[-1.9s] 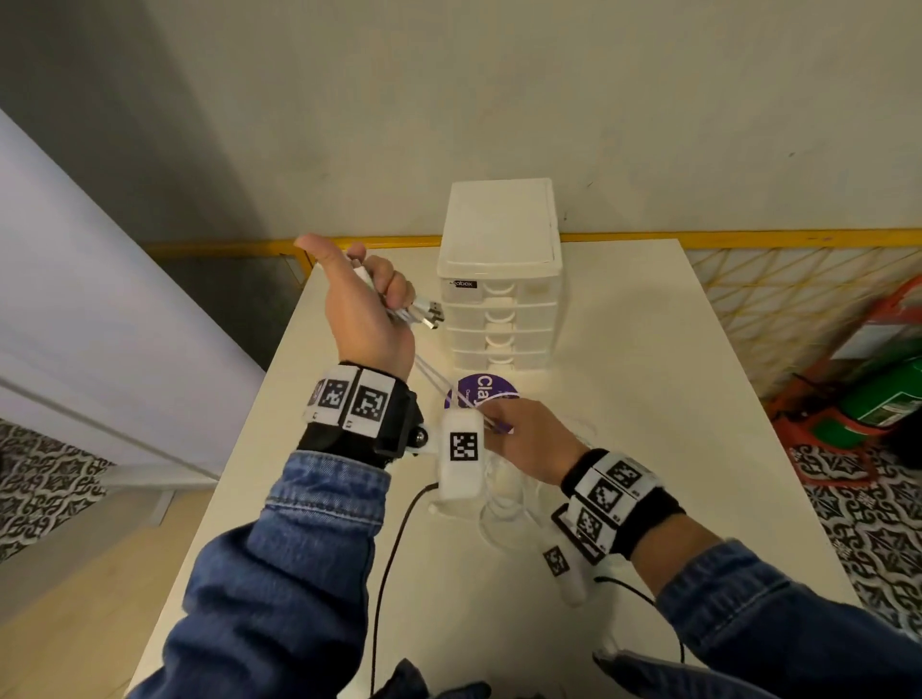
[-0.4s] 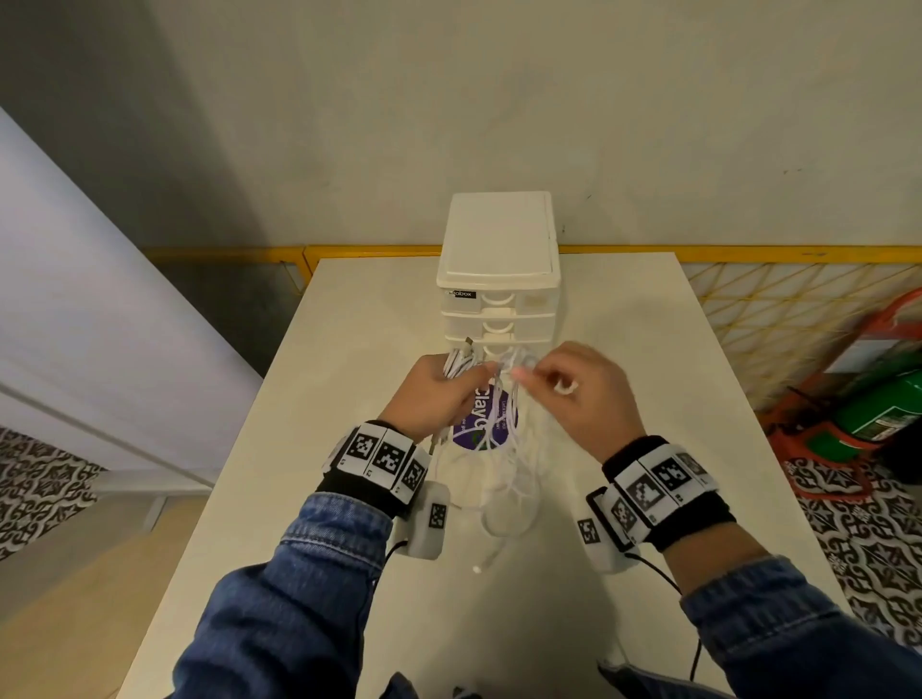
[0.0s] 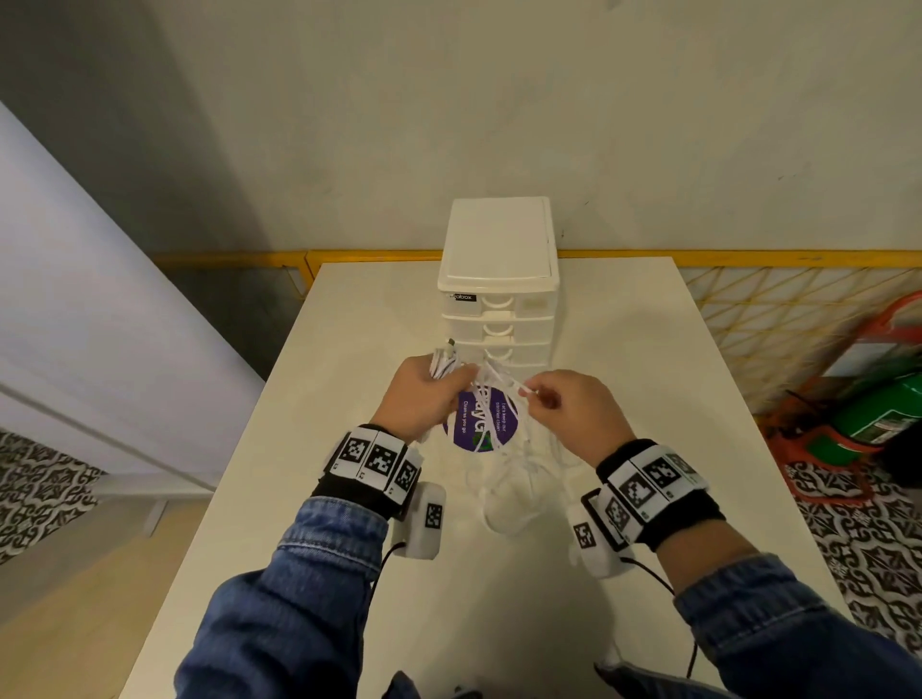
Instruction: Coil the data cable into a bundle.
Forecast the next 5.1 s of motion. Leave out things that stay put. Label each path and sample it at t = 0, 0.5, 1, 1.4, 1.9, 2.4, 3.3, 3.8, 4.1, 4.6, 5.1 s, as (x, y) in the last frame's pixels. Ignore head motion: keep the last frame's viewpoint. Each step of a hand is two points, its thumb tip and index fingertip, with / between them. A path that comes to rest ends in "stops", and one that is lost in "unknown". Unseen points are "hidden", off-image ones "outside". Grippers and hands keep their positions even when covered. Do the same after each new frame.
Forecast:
white data cable: (483, 396) (488, 395) (486, 384) (492, 399) (489, 423) (494, 406) (496, 429) (492, 438) (505, 424) (446, 397) (466, 402)
left hand: (472, 366)/(463, 388) (500, 375)/(464, 394) (469, 368)/(436, 387) (466, 380)/(447, 398) (483, 405)/(464, 419) (477, 393)/(459, 418) (505, 427)/(490, 445) (470, 432)/(464, 455) (492, 410)/(477, 438) (400, 359)/(385, 383) (458, 371)/(448, 391)
right hand: (530, 397)/(523, 388) (545, 356)/(536, 361) (596, 348)/(577, 348) (630, 363)/(606, 364) (523, 407)/(520, 407) (601, 352)/(587, 361) (513, 393)/(507, 410) (607, 372)/(619, 352) (532, 384)/(510, 376) (577, 403)/(611, 432) (502, 387)/(491, 360)

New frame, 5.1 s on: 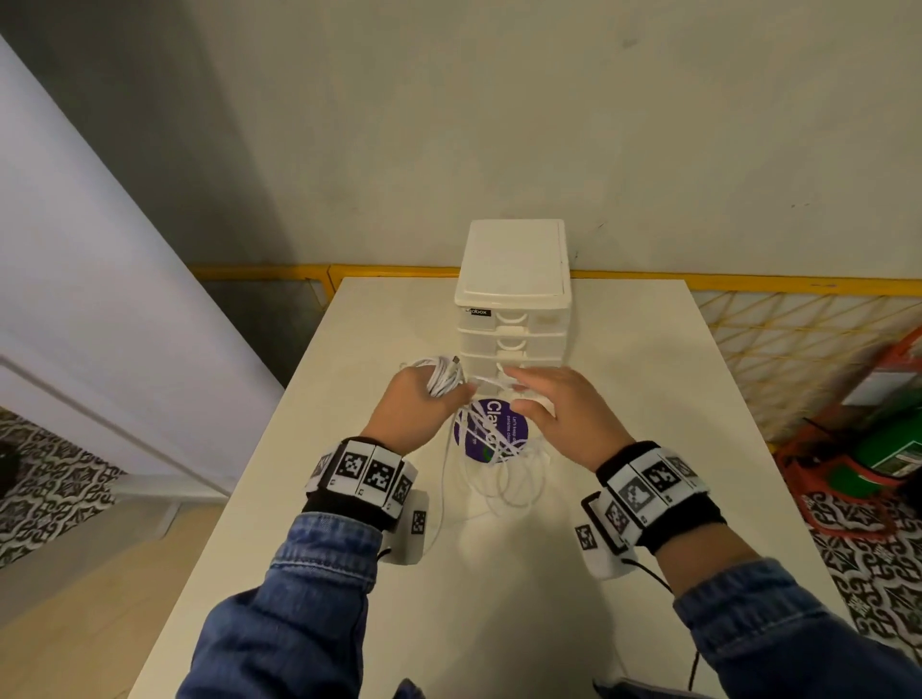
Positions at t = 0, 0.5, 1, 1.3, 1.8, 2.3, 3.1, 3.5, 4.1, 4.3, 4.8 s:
white data cable: (478, 411) (450, 405) (483, 415) (448, 399) (449, 398) (468, 412) (420, 399) (449, 403) (487, 416) (495, 424) (485, 418)
left hand: (472, 380)/(462, 399) (418, 377)/(409, 389) (473, 389)/(463, 401) (416, 366)/(402, 383) (419, 362)/(401, 379) (461, 378)/(450, 395) (378, 352)/(365, 369) (452, 364)/(451, 377) (481, 411)/(447, 432) (488, 431)/(454, 434) (476, 401)/(459, 411)
right hand: (513, 398)/(503, 372) (688, 373)/(662, 368) (507, 413)/(500, 398) (612, 365)/(604, 367) (631, 412)/(627, 393) (490, 416)/(497, 424) (560, 445)/(584, 428) (506, 408)/(487, 372) (587, 362)/(588, 345) (590, 366)/(590, 329) (523, 412)/(534, 435)

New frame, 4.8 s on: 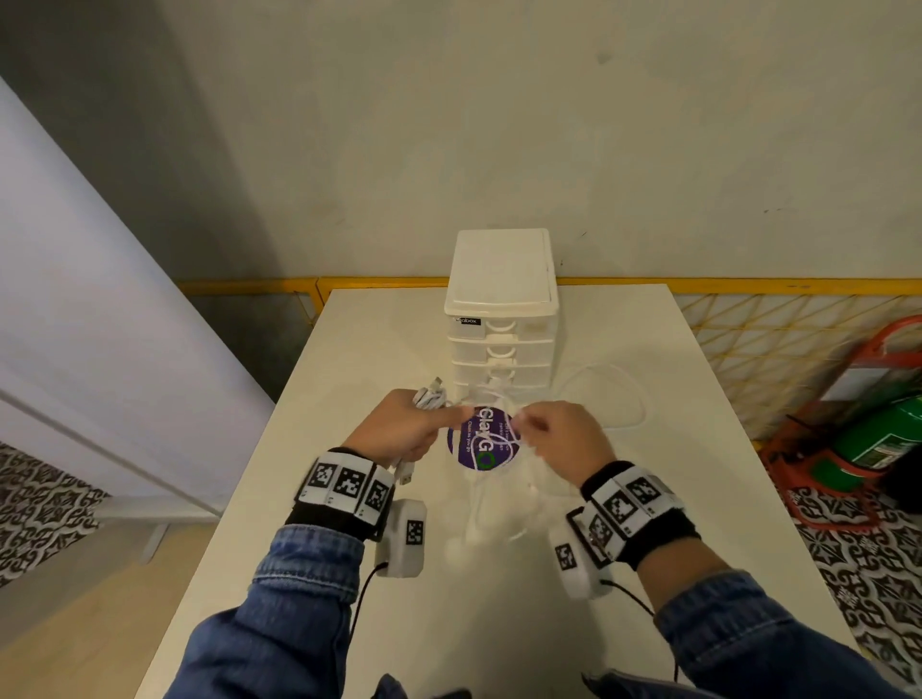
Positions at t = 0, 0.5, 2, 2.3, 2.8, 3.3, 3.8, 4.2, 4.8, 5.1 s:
white data cable: (478, 425) (420, 382) (449, 349) (382, 303) (484, 410) (466, 389) (431, 384) (468, 394) (483, 391) (507, 385)
left hand: (469, 408)/(453, 419) (375, 354)/(365, 363) (399, 263)/(416, 294) (410, 282)/(411, 304) (510, 392)/(466, 436) (487, 387)/(450, 430) (430, 352)/(414, 386) (504, 374)/(475, 411) (513, 404)/(467, 448) (527, 361)/(501, 402)
right hand: (516, 418)/(527, 440) (642, 454)/(649, 440) (490, 439)/(476, 425) (478, 460)/(484, 456) (521, 416)/(523, 415) (537, 394)/(557, 410) (602, 391)/(591, 378) (487, 398)/(485, 349) (539, 357)/(521, 347) (550, 359)/(531, 338)

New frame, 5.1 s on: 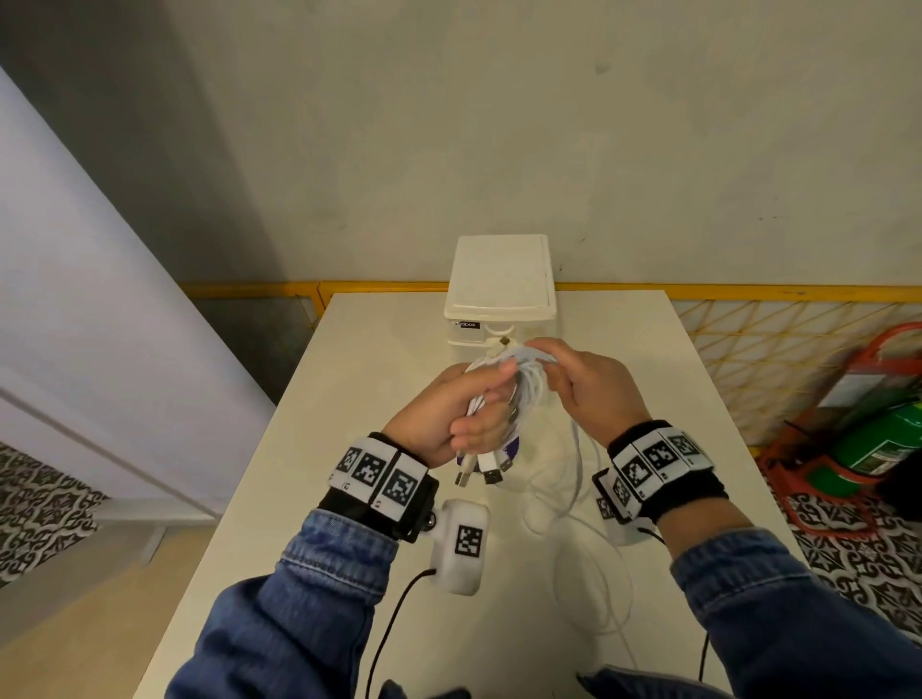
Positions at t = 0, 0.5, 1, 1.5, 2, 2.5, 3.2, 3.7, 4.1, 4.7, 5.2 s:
white data cable: (504, 386) (468, 350) (389, 322) (366, 327) (486, 398) (367, 357) (468, 393) (486, 384) (410, 343) (474, 413) (505, 395)
left hand: (524, 363)/(498, 402) (436, 286)/(454, 334) (318, 274)/(365, 306) (426, 327)/(415, 359) (515, 403)/(481, 435) (353, 314)/(366, 346) (493, 369)/(478, 410) (477, 321)/(494, 385) (386, 276)/(405, 304) (499, 367)/(483, 430) (539, 377)/(515, 411)
right hand: (546, 361)/(528, 341) (505, 449)/(513, 442) (524, 463)/(519, 419) (505, 437)/(487, 446) (550, 391)/(536, 386) (588, 417)/(573, 407) (511, 382)/(495, 378) (521, 395)/(508, 397) (510, 435)/(502, 430) (498, 403)/(495, 397) (546, 357)/(538, 365)

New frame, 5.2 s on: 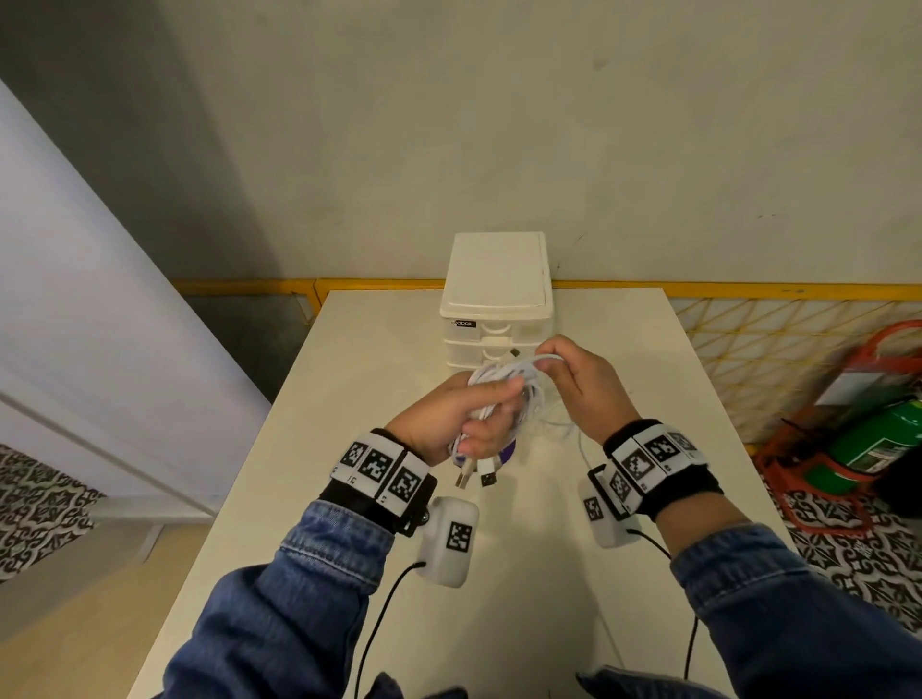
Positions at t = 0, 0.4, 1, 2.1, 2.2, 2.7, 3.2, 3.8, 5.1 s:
white data cable: (500, 396) (463, 337) (418, 322) (455, 398) (456, 397) (447, 411) (450, 406) (433, 406) (493, 386)
left hand: (534, 379)/(510, 413) (430, 271)/(461, 304) (479, 327)/(460, 360) (472, 403)/(465, 422) (473, 406)/(464, 422) (469, 420)/(454, 429) (480, 415)/(463, 427) (458, 429)/(446, 420) (518, 352)/(502, 391)
right hand: (542, 357)/(534, 365) (512, 413)/(517, 424) (465, 431)/(455, 433) (523, 394)/(513, 394) (503, 405)/(497, 403) (593, 367)/(590, 369) (503, 430)/(490, 423) (575, 417)/(564, 408) (516, 432)/(528, 446)

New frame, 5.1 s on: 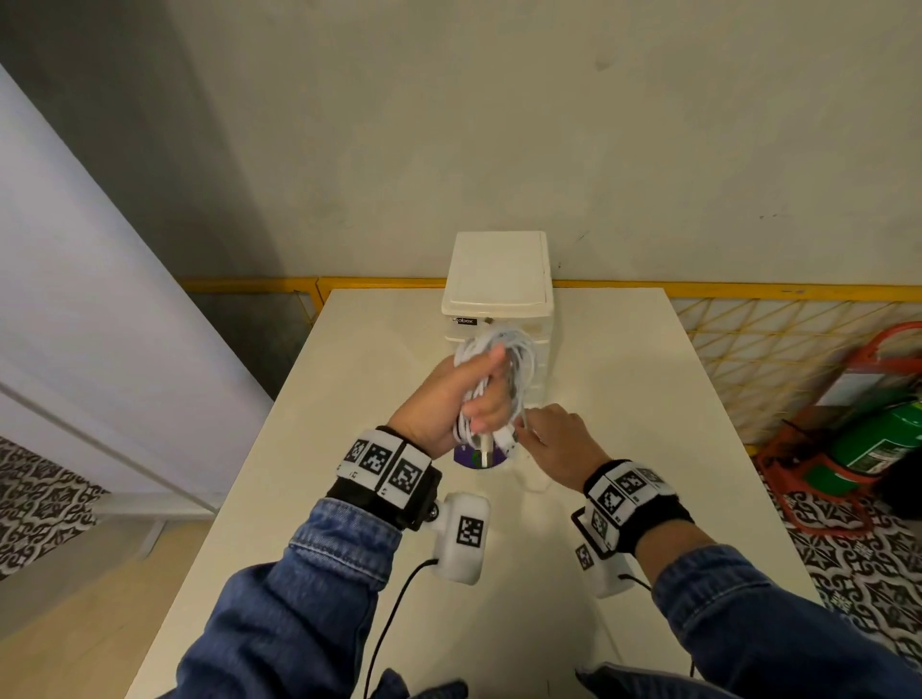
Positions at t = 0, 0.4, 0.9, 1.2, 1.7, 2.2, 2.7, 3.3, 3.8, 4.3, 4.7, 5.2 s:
white data cable: (493, 382) (435, 349) (428, 360) (480, 413) (449, 412) (448, 406) (456, 401) (478, 360) (478, 370) (491, 361) (484, 357) (513, 393)
left hand: (517, 347)/(501, 385) (439, 295)/(430, 321) (486, 385)/(449, 398) (519, 443)/(502, 457) (464, 435)/(449, 446) (462, 428)/(448, 437) (483, 403)/(462, 424) (477, 321)/(459, 356) (475, 342)/(459, 394) (470, 342)/(479, 353) (466, 347)/(473, 346) (506, 381)/(488, 367)
right hand: (516, 429)/(528, 443) (474, 447)/(479, 465) (479, 430)/(487, 448) (500, 427)/(495, 440) (579, 404)/(575, 395) (566, 376)/(537, 352) (489, 408)/(486, 345) (513, 362)/(500, 347) (507, 362)/(476, 356) (536, 338)/(508, 329) (540, 336)/(509, 329) (540, 342)/(536, 351)

